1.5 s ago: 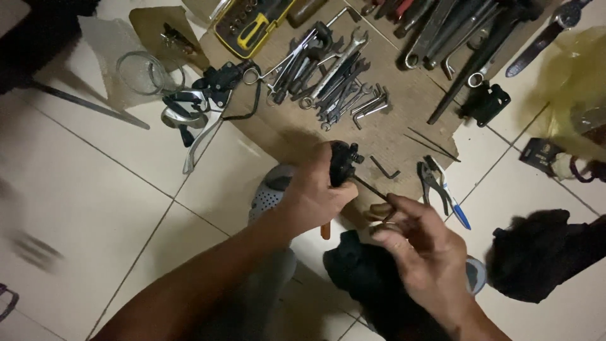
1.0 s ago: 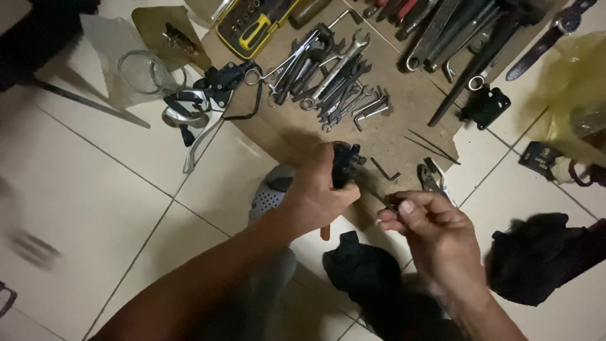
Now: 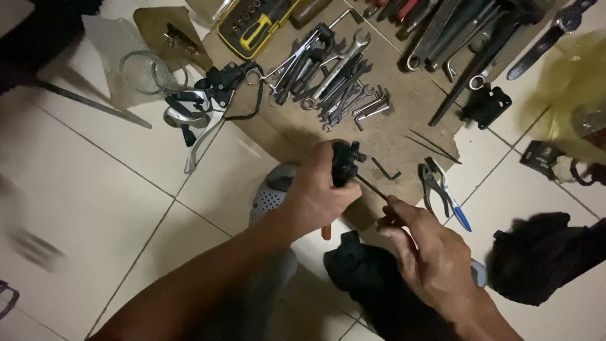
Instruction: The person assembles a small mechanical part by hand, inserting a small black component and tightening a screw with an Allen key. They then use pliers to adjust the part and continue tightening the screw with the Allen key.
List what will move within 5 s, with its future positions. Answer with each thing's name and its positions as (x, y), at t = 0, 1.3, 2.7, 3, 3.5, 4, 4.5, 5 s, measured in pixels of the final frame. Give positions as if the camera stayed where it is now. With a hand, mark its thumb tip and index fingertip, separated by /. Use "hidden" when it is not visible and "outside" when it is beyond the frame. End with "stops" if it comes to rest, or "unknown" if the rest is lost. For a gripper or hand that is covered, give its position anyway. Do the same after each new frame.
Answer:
black mechanical brake caliper: (345, 162) (362, 161) (411, 174) (409, 176) (402, 179) (404, 181) (405, 178) (403, 188)
long dark Allen key: (375, 190) (396, 186) hidden hidden hidden hidden hidden hidden
left hand: (349, 179)/(347, 145) (372, 169)/(370, 153) (423, 202)/(414, 140) (421, 204)/(417, 141) (413, 205)/(410, 151) (407, 204)/(407, 149) (394, 192)/(403, 154) (394, 186)/(406, 160)
right hand: (381, 232)/(392, 204) (379, 204)/(391, 207) (431, 197)/(436, 172) (435, 192)/(433, 177) (423, 198)/(420, 182) (420, 209)/(423, 190) (412, 204)/(422, 183) (408, 206)/(417, 192)

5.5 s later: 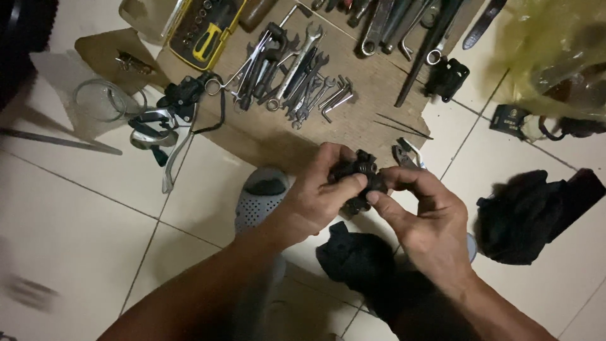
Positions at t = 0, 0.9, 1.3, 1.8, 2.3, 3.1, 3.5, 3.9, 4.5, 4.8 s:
black mechanical brake caliper: (358, 180) (361, 180) (363, 183) (363, 178) (364, 177) (363, 180) (354, 183) (352, 182) (351, 188) (352, 191)
left hand: (357, 182)/(353, 163) (350, 170)/(358, 159) (356, 172)/(372, 168) (356, 173)/(369, 160) (353, 172)/(373, 164) (351, 169)/(370, 174) (351, 181)/(360, 171) (352, 199)/(364, 173) (339, 204)/(360, 179) (355, 182)/(361, 189)
right hand: (373, 206)/(381, 178) (388, 196)/(374, 178) (386, 199)/(378, 177) (380, 223)/(376, 182) (375, 216)/(376, 185) (368, 213)/(371, 171) (363, 209)/(367, 180) (355, 211)/(362, 182) (371, 209)/(359, 183) (374, 210)/(364, 189)

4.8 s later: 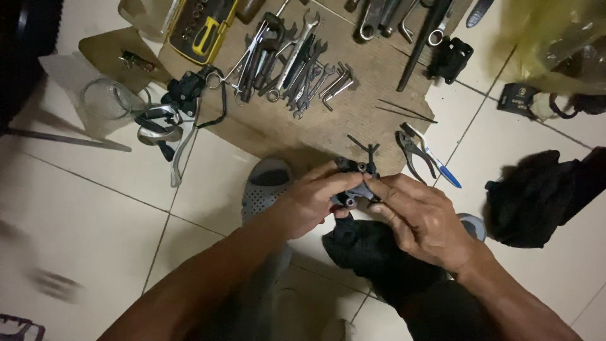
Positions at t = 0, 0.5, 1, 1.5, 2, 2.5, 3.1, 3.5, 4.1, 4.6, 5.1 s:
black mechanical brake caliper: (353, 183) (363, 177) (360, 188) (364, 181) (367, 188) (371, 181) (372, 176) (373, 176) (369, 172) (374, 181) (370, 183)
left hand: (356, 174)/(364, 181) (369, 173)/(372, 172) (372, 182)/(364, 171) (372, 177)/(364, 176) (372, 178)/(363, 185) (381, 186)/(366, 192) (380, 179)/(372, 161) (388, 182)/(372, 161) (382, 202)/(363, 140) (371, 190)/(369, 148) (373, 182)/(372, 145)
right hand: (376, 201)/(365, 181) (382, 202)/(387, 158) (372, 198)/(382, 162) (375, 191)/(384, 157) (380, 197)/(386, 161) (385, 195)/(391, 157) (385, 188)/(394, 150) (389, 188)/(396, 151) (387, 194)/(395, 167) (388, 203)/(389, 176) (385, 196)/(385, 178)

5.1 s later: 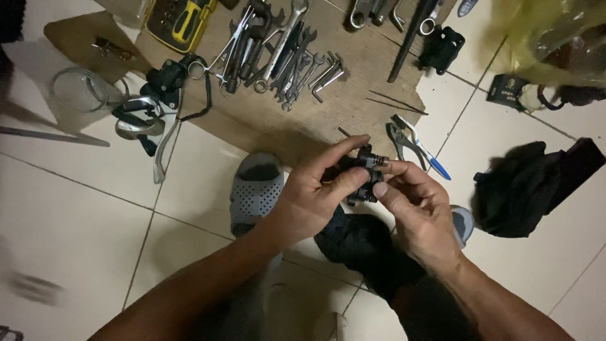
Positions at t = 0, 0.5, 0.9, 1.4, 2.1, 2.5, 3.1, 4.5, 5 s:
black mechanical brake caliper: (361, 174) (365, 173) (357, 171) (357, 174) (351, 174) (357, 168) (343, 163) (333, 170) (301, 151)
left hand: (364, 174)/(362, 136) (370, 185)/(373, 142) (360, 162)/(362, 143) (359, 164)/(360, 147) (343, 150)/(355, 164) (347, 151)/(363, 148) (362, 186)/(348, 149) (323, 182)/(328, 162) (300, 163)/(305, 143)
right hand: (376, 188)/(375, 169) (373, 188)/(380, 175) (374, 184)/(381, 168) (369, 183)/(373, 167) (360, 208)/(371, 167) (369, 197)/(375, 164) (382, 184)/(382, 160) (346, 189)/(344, 180) (376, 161)/(384, 156)

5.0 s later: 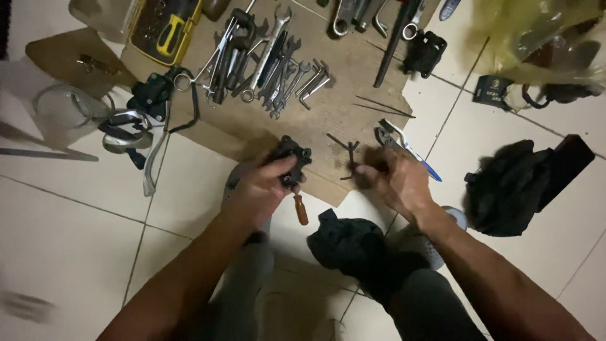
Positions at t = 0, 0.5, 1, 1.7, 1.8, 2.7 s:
long dark Allen key: (352, 162) (348, 161) (338, 160) (268, 185) (258, 186) (250, 185)
left hand: (289, 173)/(294, 154) (280, 144)/(289, 146) (284, 145)/(289, 144) (298, 144)/(301, 145) (298, 140)/(303, 140) (302, 156)/(300, 140)
right hand: (364, 168)/(372, 163) (349, 171)/(364, 167) (356, 176)/(363, 171) (342, 189)/(343, 183) (340, 189)/(339, 184) (349, 195)/(335, 181)

